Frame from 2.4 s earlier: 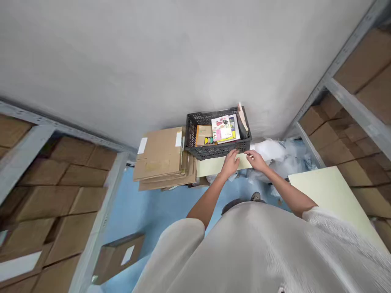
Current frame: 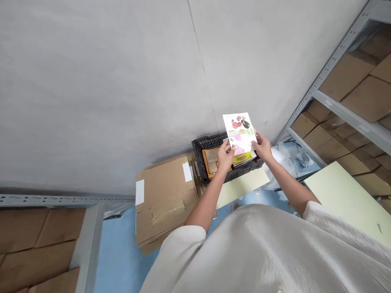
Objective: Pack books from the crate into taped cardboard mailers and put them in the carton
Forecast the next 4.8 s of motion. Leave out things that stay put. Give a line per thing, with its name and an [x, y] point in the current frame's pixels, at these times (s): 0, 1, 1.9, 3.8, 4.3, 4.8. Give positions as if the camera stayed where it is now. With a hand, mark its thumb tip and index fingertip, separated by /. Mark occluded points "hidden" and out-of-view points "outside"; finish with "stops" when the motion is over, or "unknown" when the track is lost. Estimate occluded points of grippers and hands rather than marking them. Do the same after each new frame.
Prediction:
white and pink illustrated book: [240, 133] [336, 187] [335, 187] [335, 186] [346, 187] [328, 180]
left hand: [237, 146]/[231, 138] [326, 190]/[326, 189] [324, 186]/[325, 186] [327, 190]/[327, 185] [339, 176]/[334, 181] [324, 173]/[320, 172]
right hand: [251, 141]/[253, 132] [349, 202]/[347, 196] [345, 202]/[343, 200] [340, 197]/[339, 196] [343, 185]/[339, 183] [338, 193]/[336, 190]

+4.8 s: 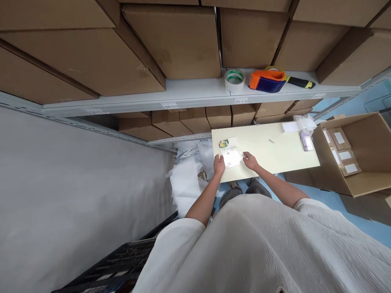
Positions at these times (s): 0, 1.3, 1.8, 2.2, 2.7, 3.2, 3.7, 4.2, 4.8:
white and pink illustrated book: [230, 152] [239, 146] [237, 145] [224, 143] [224, 142] stops
black and yellow utility knife: [300, 82] [300, 82] [300, 82] [300, 82] [300, 82] [300, 82] [293, 81] [300, 126] [295, 142]
right hand: [244, 158]/[242, 153] [239, 157]/[237, 155] [241, 164]/[242, 158] [231, 162]/[230, 154] [246, 156]/[243, 149] [285, 120]/[281, 114] [296, 86]/[295, 83] [301, 132]/[301, 128] [297, 148]/[295, 145]

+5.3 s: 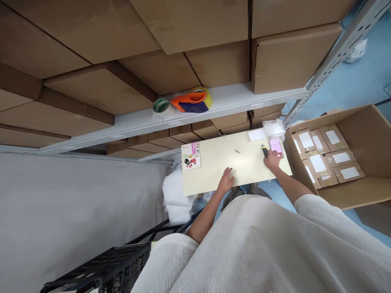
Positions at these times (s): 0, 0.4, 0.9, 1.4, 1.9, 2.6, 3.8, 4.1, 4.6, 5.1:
orange and blue tape dispenser: [192, 102] [192, 102] [188, 103] [197, 108] [247, 156] [257, 160] [257, 167] [257, 167] hidden hidden
left hand: [233, 177]/[232, 168] [231, 176]/[230, 167] [222, 174]/[221, 166] [214, 176]/[214, 168] [223, 179]/[224, 170] [228, 183]/[228, 176] [192, 228]/[189, 220] [182, 234]/[179, 225] [170, 212]/[167, 207] [179, 193]/[176, 190]
right hand: [267, 158]/[267, 154] [256, 151]/[257, 146] [198, 113]/[194, 98] [206, 121]/[205, 111] [247, 164]/[249, 162] [255, 166]/[257, 165] [195, 203]/[196, 202] [182, 211]/[182, 210] [164, 190]/[165, 190] [176, 177]/[177, 176]

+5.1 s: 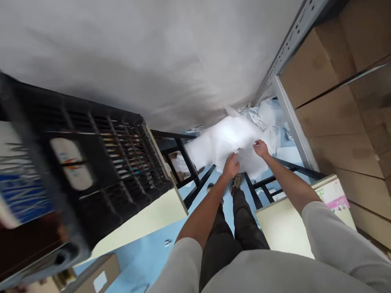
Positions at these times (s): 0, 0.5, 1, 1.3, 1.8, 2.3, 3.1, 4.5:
thin white foam wrap sheet: hidden [242, 137] [244, 135] [239, 132] [243, 132] [246, 131] [256, 142] [308, 252]
left hand: [238, 162]/[238, 153] [234, 154]/[236, 148] [234, 147]/[233, 140] [222, 139]/[221, 137] [227, 141]/[227, 139] [232, 139]/[234, 137] [243, 136]/[246, 124] [284, 250]/[292, 239]
right hand: [254, 145]/[253, 143] [247, 139]/[250, 136] [233, 141]/[237, 141] [245, 136]/[246, 137] [256, 134]/[260, 130] [256, 124]/[255, 124] [273, 111]/[272, 111] [308, 277]/[305, 262]

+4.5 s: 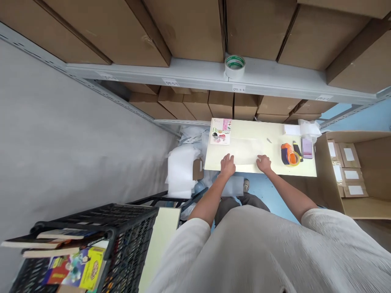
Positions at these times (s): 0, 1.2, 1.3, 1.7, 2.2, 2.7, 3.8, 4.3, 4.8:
white and pink illustrated book: [221, 132] [221, 132] [221, 132] [219, 133] [218, 131] [219, 121] [234, 156] stops
thin white foam wrap sheet: [246, 152] [233, 156] [233, 156] [229, 157] [230, 158] [233, 156] [252, 158] [248, 156] [238, 153]
left hand: [233, 165]/[234, 157] [219, 160]/[221, 152] [220, 160]/[221, 149] [220, 160]/[222, 147] [219, 161]/[222, 148] [220, 160]/[221, 149] [227, 169]/[228, 158] [224, 169]/[227, 159] [221, 165]/[226, 156]
right hand: [258, 159]/[257, 156] [245, 160]/[245, 157] [243, 157]/[243, 154] [229, 137]/[230, 136] [226, 136]/[229, 136] [231, 126]/[231, 126] [256, 160]/[261, 158] [249, 159]/[253, 156] [233, 159]/[235, 154]

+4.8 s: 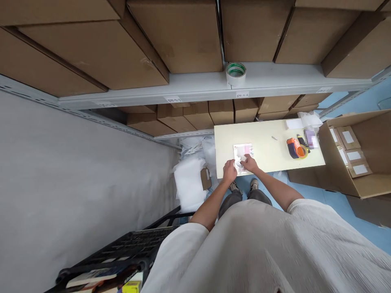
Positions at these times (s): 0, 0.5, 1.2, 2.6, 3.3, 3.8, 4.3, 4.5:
white and pink illustrated book: [244, 159] [244, 158] [248, 150] [242, 150] [244, 149] [266, 144] [250, 144] [248, 147]
thin white foam wrap sheet: [247, 155] [247, 157] [251, 150] [242, 153] [244, 153] [265, 149] [249, 147] [248, 151]
left hand: [233, 170]/[236, 159] [240, 171]/[243, 162] [248, 160]/[248, 153] unknown
right hand: [243, 162]/[244, 156] [254, 159]/[254, 156] [256, 151]/[258, 151] [251, 152]/[251, 151] [252, 152]/[254, 151] [273, 146]/[275, 145] [257, 145]/[257, 147] [255, 151]/[256, 149]

